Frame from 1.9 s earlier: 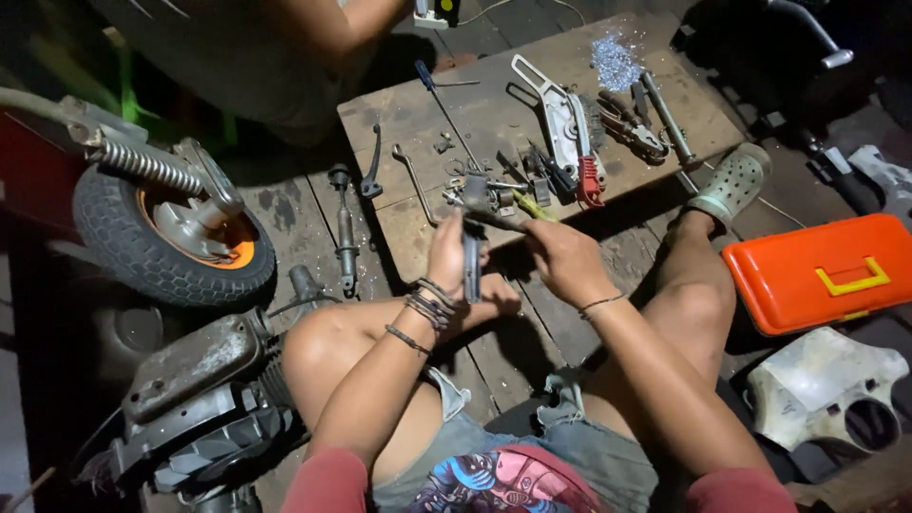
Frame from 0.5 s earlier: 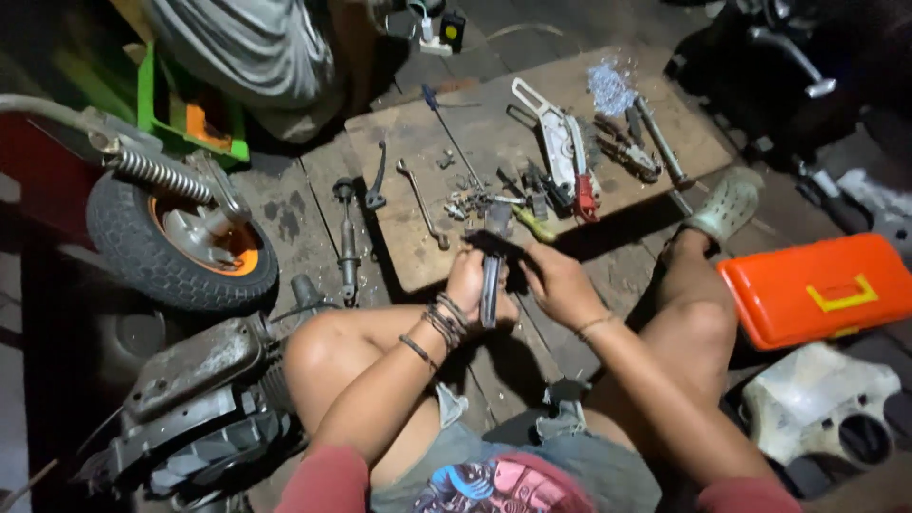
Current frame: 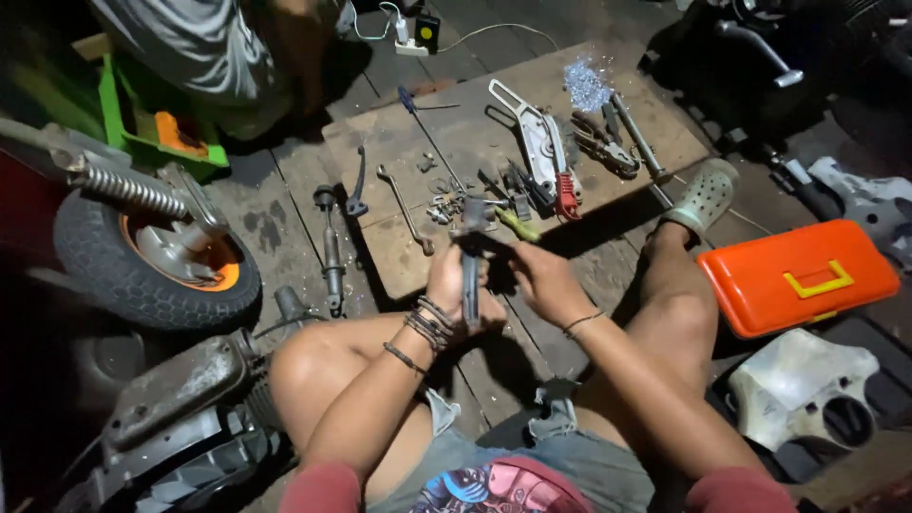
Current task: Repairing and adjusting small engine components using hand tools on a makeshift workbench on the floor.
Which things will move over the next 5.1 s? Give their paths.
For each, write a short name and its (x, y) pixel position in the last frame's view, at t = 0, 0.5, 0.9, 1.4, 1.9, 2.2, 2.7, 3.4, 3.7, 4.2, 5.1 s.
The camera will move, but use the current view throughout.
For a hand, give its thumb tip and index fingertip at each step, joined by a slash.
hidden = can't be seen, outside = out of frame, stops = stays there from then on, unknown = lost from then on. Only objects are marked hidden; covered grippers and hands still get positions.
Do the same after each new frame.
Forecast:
long grey metal bracket with bolt: (470, 265) (444, 262) (453, 257) (430, 245) (435, 240) (476, 274) (475, 269) (457, 252) (450, 253) (448, 255) (456, 260)
left hand: (459, 239)/(469, 250) (427, 234)/(441, 248) (438, 227)/(450, 241) (413, 217)/(430, 232) (418, 215)/(437, 231) (463, 243)/(475, 250) (462, 243)/(472, 249) (440, 223)/(456, 237) (432, 224)/(447, 237) (429, 227)/(444, 237) (438, 230)/(455, 243)
right hand: (514, 269)/(510, 257) (520, 272)/(514, 249) (523, 271)/(514, 243) (534, 264)/(525, 246) (535, 265)/(526, 245) (509, 274)/(502, 264) (517, 266)/(523, 268) (526, 260)/(530, 253) (529, 264)/(534, 257) (521, 265)/(526, 260) (514, 265)/(518, 264)

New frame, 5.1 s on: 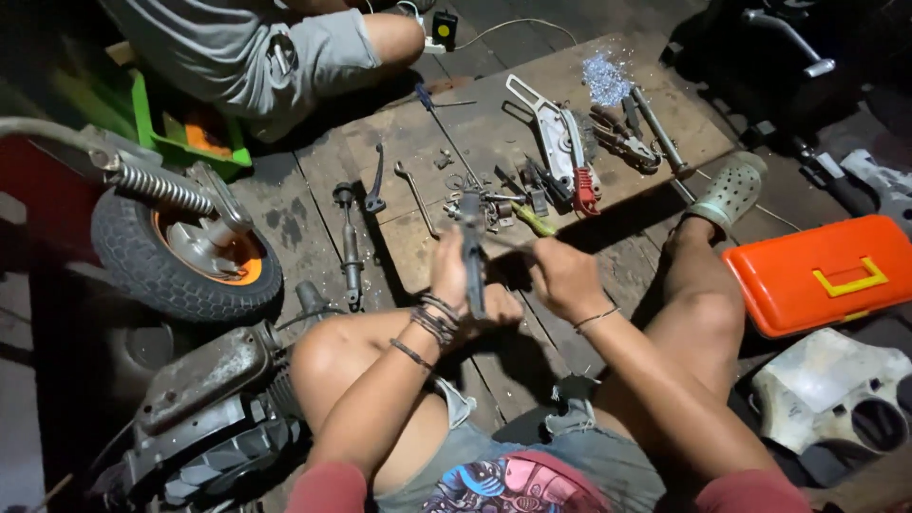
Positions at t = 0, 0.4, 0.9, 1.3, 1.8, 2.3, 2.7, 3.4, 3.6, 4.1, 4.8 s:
long grey metal bracket with bolt: (472, 256) (458, 243) (458, 243) (456, 246) (465, 251) (472, 256) (492, 274) (484, 256) (512, 292) (504, 284) (498, 299)
flat dark metal file: (509, 245) (512, 230) (522, 238) (533, 237) (535, 235) (524, 241) (519, 250) (538, 239) (516, 265) (525, 261) (522, 273)
left hand: (454, 227)/(471, 240) (441, 218)/(455, 228) (439, 216)/(456, 222) (439, 219)/(456, 227) (446, 222)/(463, 230) (456, 230)/(469, 242) (479, 241)/(488, 256) (466, 223)/(485, 237) (509, 276)/(522, 272) (494, 255)/(503, 266) (490, 278)/(500, 277)
right hand: (530, 262)/(534, 261) (540, 250)/(536, 239) (546, 257)/(541, 243) (555, 257)/(560, 254) (561, 254)/(564, 253) (548, 259)/(556, 260) (544, 272)/(543, 261) (562, 259)/(561, 254) (535, 279)/(537, 281) (545, 282)/(548, 277) (546, 292)/(551, 291)

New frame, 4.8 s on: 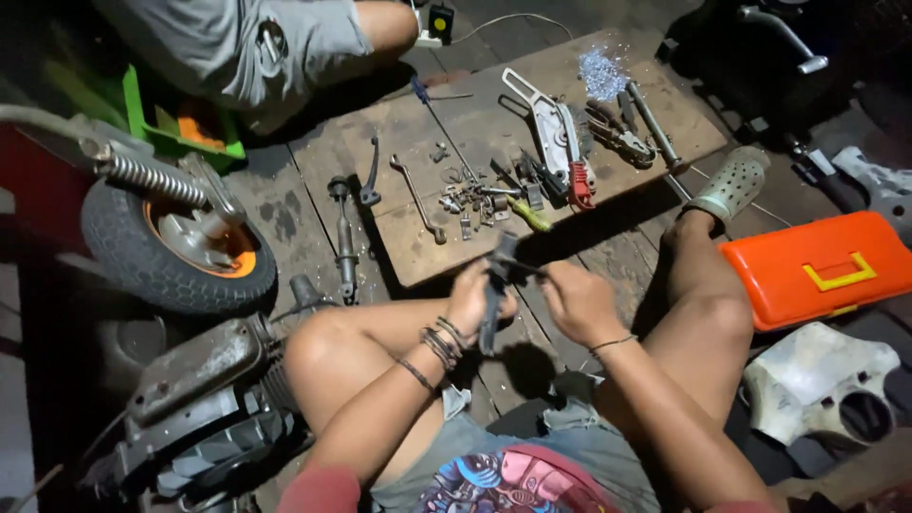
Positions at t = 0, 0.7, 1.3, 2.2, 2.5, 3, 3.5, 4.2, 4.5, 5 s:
long grey metal bracket with bolt: (494, 294) (472, 277) (471, 272) (471, 268) (466, 268) (463, 271) (484, 290) (461, 272) (477, 281) (460, 271)
flat dark metal file: (519, 268) (526, 261) (524, 251) (522, 247) (521, 247) (518, 246) (496, 262) (516, 251) (507, 261) (516, 252)
left hand: (486, 273)/(496, 272) (458, 249)/(473, 261) (463, 247)/(475, 262) (453, 241)/(466, 244) (445, 238)/(465, 253) (446, 241)/(460, 251) (473, 261)/(485, 261) (444, 243)/(460, 257) (464, 251)/(479, 258) (441, 241)/(457, 252)
right hand: (542, 286)/(547, 286) (548, 277)/(557, 281) (546, 273)/(547, 271) (547, 268)/(549, 269) (546, 269)/(553, 270) (546, 267)/(547, 269) (520, 277)/(528, 283) (544, 273)/(545, 265) (532, 278)/(532, 270) (545, 274)/(546, 267)

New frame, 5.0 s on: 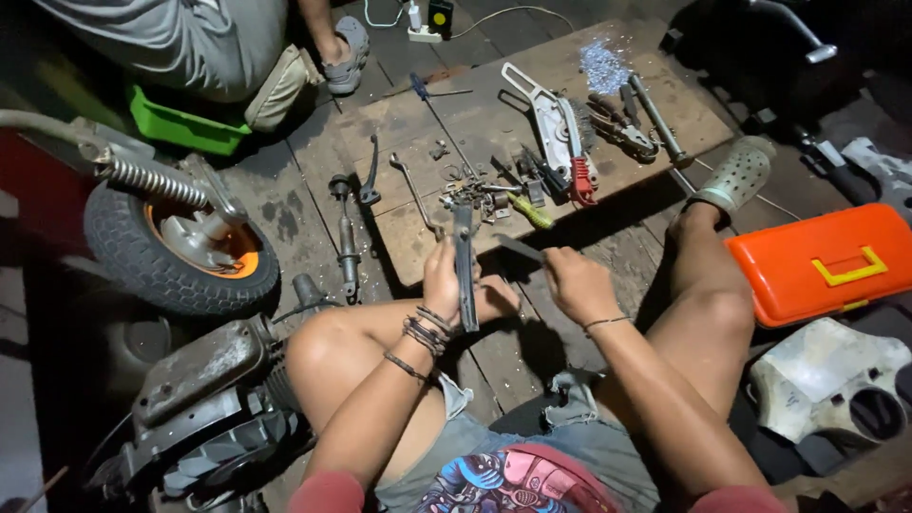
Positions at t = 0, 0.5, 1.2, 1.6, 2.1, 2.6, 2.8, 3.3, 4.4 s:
long grey metal bracket with bolt: (465, 268) (456, 259) (503, 288) (503, 287) (502, 287) (491, 277) stops
flat dark metal file: (522, 249) (530, 245) (509, 271) (511, 270) (516, 266) (522, 261) (521, 260) (515, 264) (565, 218)
left hand: (446, 237)/(462, 248) (437, 230)/(452, 245) (493, 252)/(506, 265) (491, 258)/(509, 259) (492, 259)/(505, 268) (478, 250)/(484, 259) (479, 250)/(495, 259) (483, 252)/(498, 266) (487, 249)/(497, 252)
right hand: (551, 271)/(552, 264) (555, 269)/(559, 265) (530, 291)/(530, 278) (534, 283)/(534, 280) (540, 280)/(546, 271) (548, 275)/(552, 271) (547, 275)/(550, 272) (538, 276)/(547, 272) (583, 245)/(580, 227)

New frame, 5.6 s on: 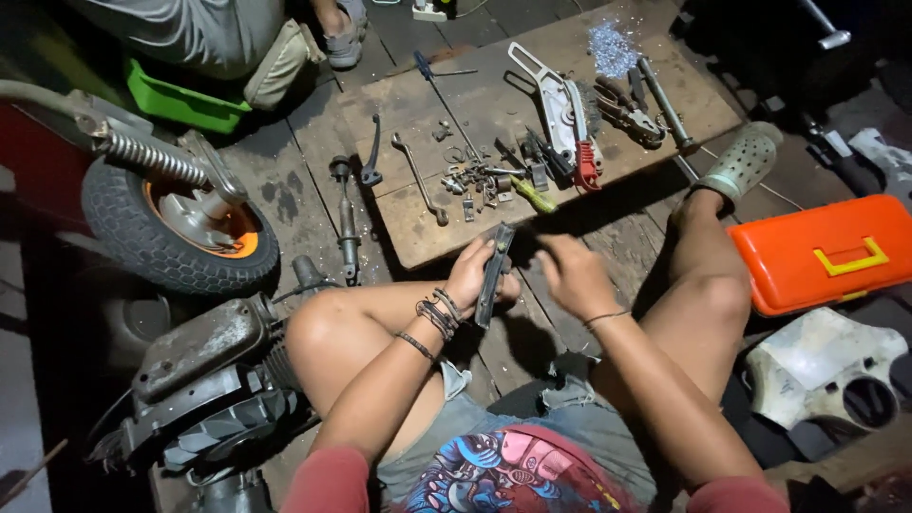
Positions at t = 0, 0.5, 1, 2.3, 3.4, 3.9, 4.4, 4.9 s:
flat dark metal file: (529, 247) (521, 242) (546, 223) (514, 251) (515, 249) (531, 231) (539, 237) (518, 244)
right hand: (544, 257)/(539, 241) (537, 262)/(531, 238) (553, 246)/(556, 231) (522, 271)/(527, 254) (525, 269)/(529, 252) (541, 250)/(549, 239) (546, 256)/(554, 242) (527, 261)/(532, 243)

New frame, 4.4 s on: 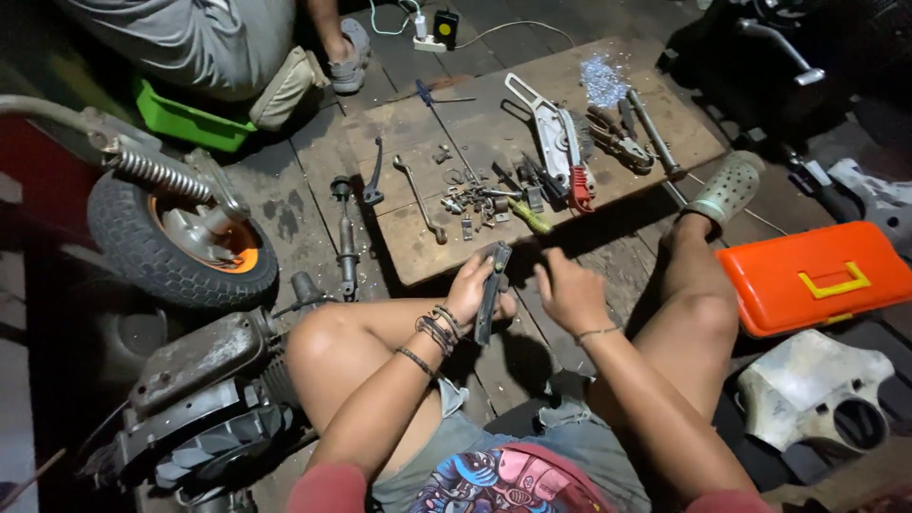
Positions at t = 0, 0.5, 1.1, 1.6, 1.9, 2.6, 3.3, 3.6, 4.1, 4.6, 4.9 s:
long grey metal bracket with bolt: (490, 294) (489, 299) (469, 280) (426, 243) (419, 240) (432, 242) (496, 272) (503, 292) (494, 295) (488, 293) (487, 299)
flat dark metal file: (534, 254) (513, 261) (570, 213) (546, 209) (477, 190) stops
small wire brush: hidden hidden hidden hidden hidden hidden (545, 264) (539, 266) (529, 268) (518, 264) (519, 270)
left hand: (487, 259)/(496, 247) (493, 264)/(501, 251) (471, 243)/(480, 238) (404, 218)/(416, 218) (395, 217)/(406, 216) (413, 219)/(427, 223) (488, 252)/(493, 252) (501, 269)/(511, 266) (497, 270)/(505, 268) (489, 272)/(500, 267) (491, 278)/(504, 278)
right hand: (541, 273)/(548, 259) (523, 277)/(527, 260) (570, 227)/(577, 219) (550, 205)/(557, 200) (511, 175)/(520, 174) (532, 170)/(543, 167) (556, 275)/(553, 269) (542, 274)/(542, 263) (534, 278)/(538, 269) stops

